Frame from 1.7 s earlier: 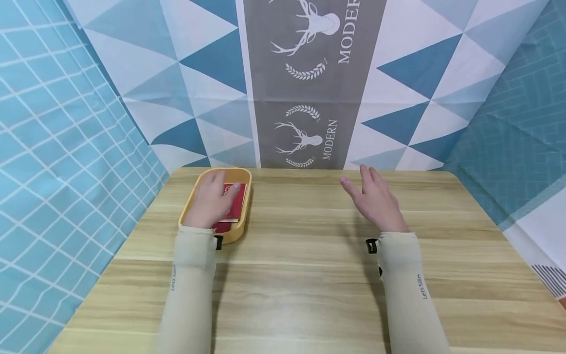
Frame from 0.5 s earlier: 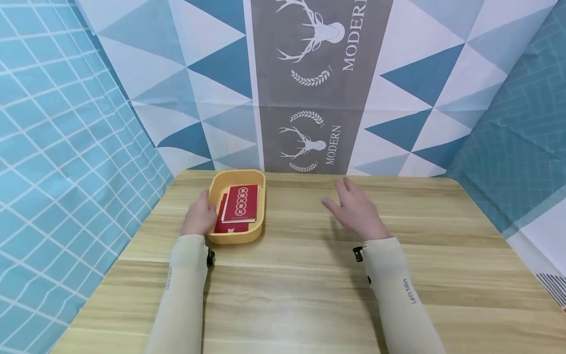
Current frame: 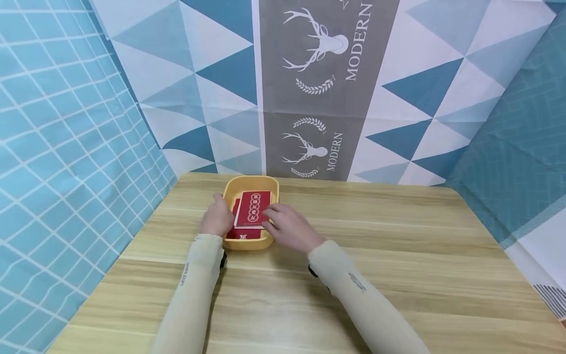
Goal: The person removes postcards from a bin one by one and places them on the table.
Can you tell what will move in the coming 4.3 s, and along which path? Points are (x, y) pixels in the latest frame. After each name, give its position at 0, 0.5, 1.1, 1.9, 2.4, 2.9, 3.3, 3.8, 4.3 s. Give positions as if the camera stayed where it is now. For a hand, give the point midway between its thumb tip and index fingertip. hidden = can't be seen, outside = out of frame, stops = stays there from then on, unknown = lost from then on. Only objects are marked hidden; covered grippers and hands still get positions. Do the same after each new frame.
red postcard with circled characters: (254, 208) (259, 207) (255, 216) (258, 196) (320, 189) (313, 193) (300, 218) (296, 223) (296, 223)
right hand: (256, 221) (247, 227) (246, 226) (263, 194) (326, 183) (320, 193) (302, 215) (297, 222) (293, 226)

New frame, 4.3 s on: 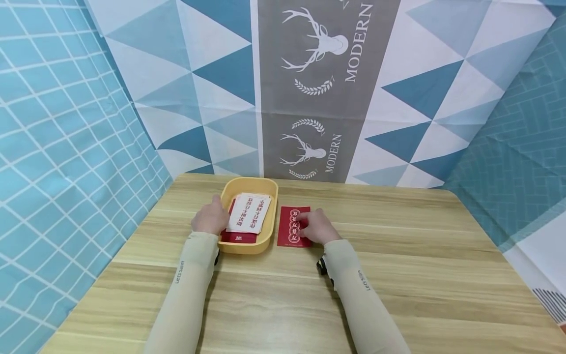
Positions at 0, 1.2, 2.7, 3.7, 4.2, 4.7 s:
right hand: (291, 228) (291, 229) (283, 218) (242, 230) (238, 221) (245, 209)

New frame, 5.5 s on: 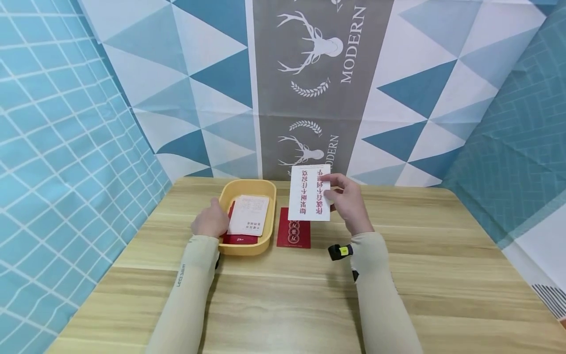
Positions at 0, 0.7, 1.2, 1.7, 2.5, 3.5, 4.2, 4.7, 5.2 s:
white postcard with large red characters: (310, 193) (308, 215) (302, 224) stops
right hand: (318, 186) (316, 210) (310, 219) (307, 222) (304, 223) (304, 225) (304, 227) stops

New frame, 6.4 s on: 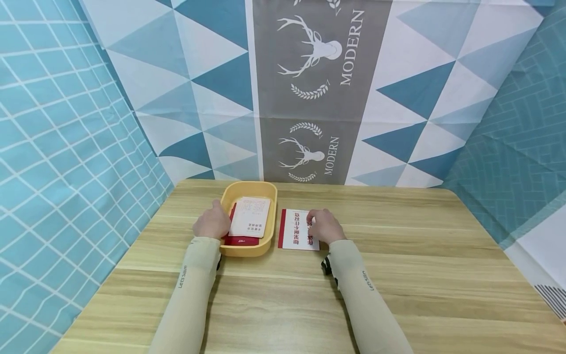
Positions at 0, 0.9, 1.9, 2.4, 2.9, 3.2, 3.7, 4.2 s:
white postcard with small red text: (250, 217) (248, 215) (247, 212) (247, 213) (247, 215) (251, 212) (286, 201) (314, 207)
right hand: (305, 229) (246, 223) (239, 227) (237, 221) (239, 220) (253, 211) (294, 202) (324, 203)

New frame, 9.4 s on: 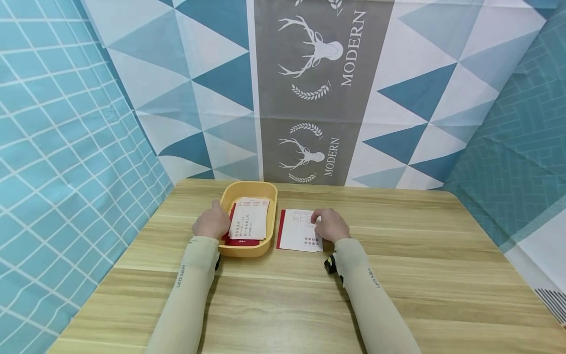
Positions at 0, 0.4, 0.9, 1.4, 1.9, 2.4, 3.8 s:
right hand: (311, 228) (312, 227) (312, 227) (285, 210) (239, 223) (240, 225) (244, 212)

